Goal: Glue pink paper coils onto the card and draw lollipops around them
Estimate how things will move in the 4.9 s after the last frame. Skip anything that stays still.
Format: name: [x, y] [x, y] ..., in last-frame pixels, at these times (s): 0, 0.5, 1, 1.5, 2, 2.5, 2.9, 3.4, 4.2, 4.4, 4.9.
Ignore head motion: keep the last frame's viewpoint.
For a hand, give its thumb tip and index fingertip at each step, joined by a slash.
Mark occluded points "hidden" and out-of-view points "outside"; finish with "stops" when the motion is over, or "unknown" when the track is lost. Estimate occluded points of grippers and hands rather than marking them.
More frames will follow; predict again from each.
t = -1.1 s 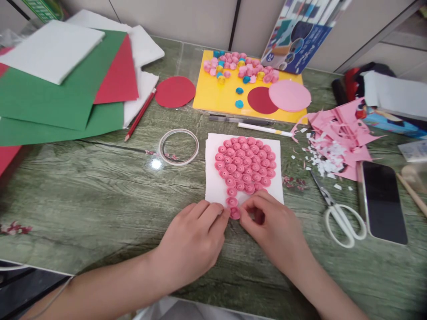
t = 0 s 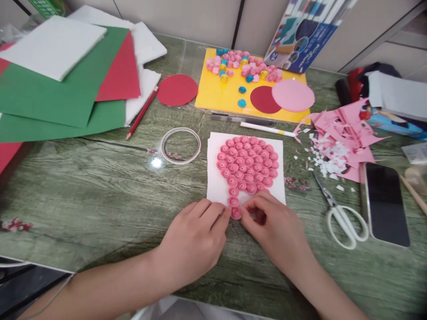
thin white tape roll: [181, 145] [181, 145] [181, 145] [181, 145] [181, 145] [181, 145] [181, 145] [181, 145] [181, 145] [181, 144] [217, 176]
left hand: [222, 225]/[230, 213] [222, 227]/[235, 211] [220, 229]/[234, 213] [217, 228]/[235, 213] [212, 228]/[236, 212] [214, 222]/[239, 210] [183, 175]/[191, 156] [185, 175]/[190, 159] [185, 168]/[191, 161] [192, 172]/[197, 164] [234, 225]/[236, 215]
right hand: [244, 210]/[247, 218] [243, 208]/[246, 216] [242, 207]/[245, 214] [283, 196]/[282, 206] [304, 187]/[301, 195] [299, 187]/[295, 193] [249, 237]/[232, 226] [243, 248]/[233, 242] [278, 269]/[265, 274] unknown

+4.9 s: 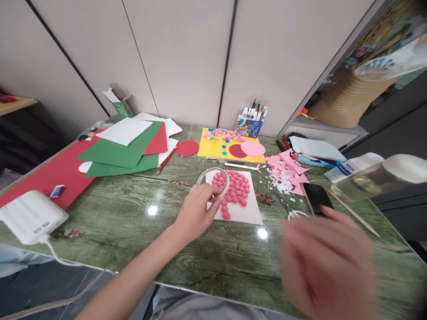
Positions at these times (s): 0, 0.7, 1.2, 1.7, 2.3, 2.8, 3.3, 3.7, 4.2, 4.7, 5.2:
thin white tape roll: [213, 184] [223, 188] [224, 191] [223, 192] [223, 195] [193, 181] [194, 185] stops
left hand: [220, 199]/[221, 195] [234, 205]/[232, 206] [233, 207]/[232, 208] [233, 207]/[230, 211] [236, 217]/[232, 221] [204, 187]/[205, 189] [211, 193]/[216, 189] [218, 198]/[224, 197] [242, 206]/[243, 200] [239, 203]/[237, 199] [241, 205]/[239, 201]
right hand: [282, 249]/[268, 237] [247, 202]/[241, 193] [249, 200]/[246, 192] [245, 202]/[244, 202] [244, 199]/[244, 201] [248, 163]/[253, 151] [238, 135]/[244, 131] [241, 139]/[246, 131] [246, 210]/[242, 206] [251, 211]/[244, 205] [249, 210]/[242, 206]

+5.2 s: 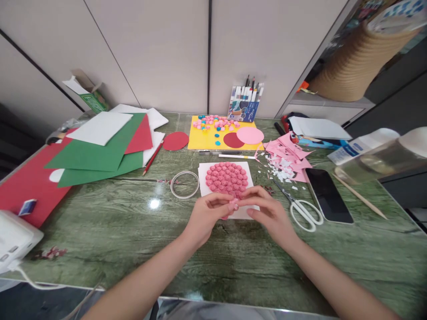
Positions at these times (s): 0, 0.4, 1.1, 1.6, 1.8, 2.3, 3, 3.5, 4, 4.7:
pink paper coil: [234, 204] [234, 205] [233, 203] [234, 211] [234, 213] [232, 213] [236, 211] [231, 214] [226, 211] [236, 213]
left hand: [237, 206]/[234, 200] [238, 205]/[235, 201] [236, 208]/[232, 200] [239, 216]/[232, 204] [239, 218]/[232, 205] [239, 219]/[232, 205] [243, 217]/[236, 211] [239, 217]/[230, 205] [232, 213]/[223, 204] [238, 217]/[234, 204]
right hand: [247, 210]/[238, 206] [250, 208]/[237, 205] [252, 213]/[236, 206] [252, 208]/[236, 211] [253, 207]/[232, 213] [250, 208]/[235, 208] [243, 214]/[242, 211] [244, 217]/[243, 215] [251, 214]/[247, 213] [244, 214]/[241, 211]

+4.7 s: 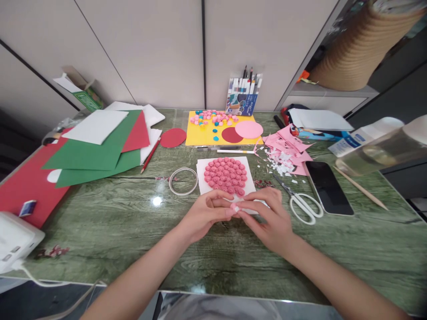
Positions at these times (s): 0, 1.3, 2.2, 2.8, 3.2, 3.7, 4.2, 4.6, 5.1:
right hand: [242, 209]/[239, 206] [241, 206]/[239, 205] [238, 206]/[241, 200] [241, 208]/[241, 199] [238, 211]/[237, 200] [238, 215]/[239, 201] [247, 222]/[242, 227] [244, 227]/[238, 234] [248, 231]/[240, 238]

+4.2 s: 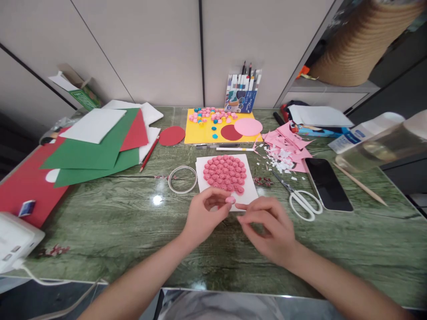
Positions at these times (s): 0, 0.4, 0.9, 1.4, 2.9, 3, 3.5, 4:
pink paper coil: [230, 201] [229, 203] [231, 204] [231, 204] [235, 209] [236, 209] [233, 205] [233, 204]
left hand: [234, 205]/[230, 199] [230, 206]/[230, 201] [234, 205]/[231, 202] [232, 206]/[230, 202] [233, 212]/[235, 207] [233, 212]/[235, 206] [233, 208]/[232, 202] [233, 207]/[232, 202]
right hand: [246, 220]/[241, 224] [243, 225]/[238, 231] [248, 228]/[239, 236] [245, 230]/[238, 237] [249, 235]/[241, 239] [249, 235]/[241, 238] [246, 241]/[238, 245] [245, 240]/[237, 245]

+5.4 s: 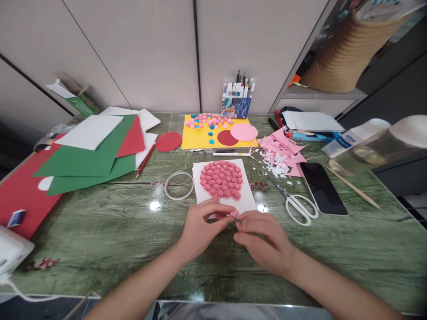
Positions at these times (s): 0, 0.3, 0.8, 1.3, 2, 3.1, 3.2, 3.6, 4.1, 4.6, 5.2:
pink paper coil: [234, 214] [235, 214] [232, 211] [227, 204] [235, 212] [224, 201] stops
left hand: [233, 218]/[235, 213] [234, 218]/[236, 213] [234, 213]/[232, 210] [229, 208]/[228, 204] [230, 225]/[241, 215] [208, 210]/[217, 203] [208, 211]/[217, 201] [208, 213]/[218, 202] [207, 214]/[220, 203] [208, 214]/[218, 203] [206, 214]/[220, 200]
right hand: [241, 237]/[240, 232] [242, 237]/[242, 230] [261, 221]/[265, 222] [286, 165]/[285, 164] [237, 212]/[242, 220] [228, 201]/[231, 206] stops

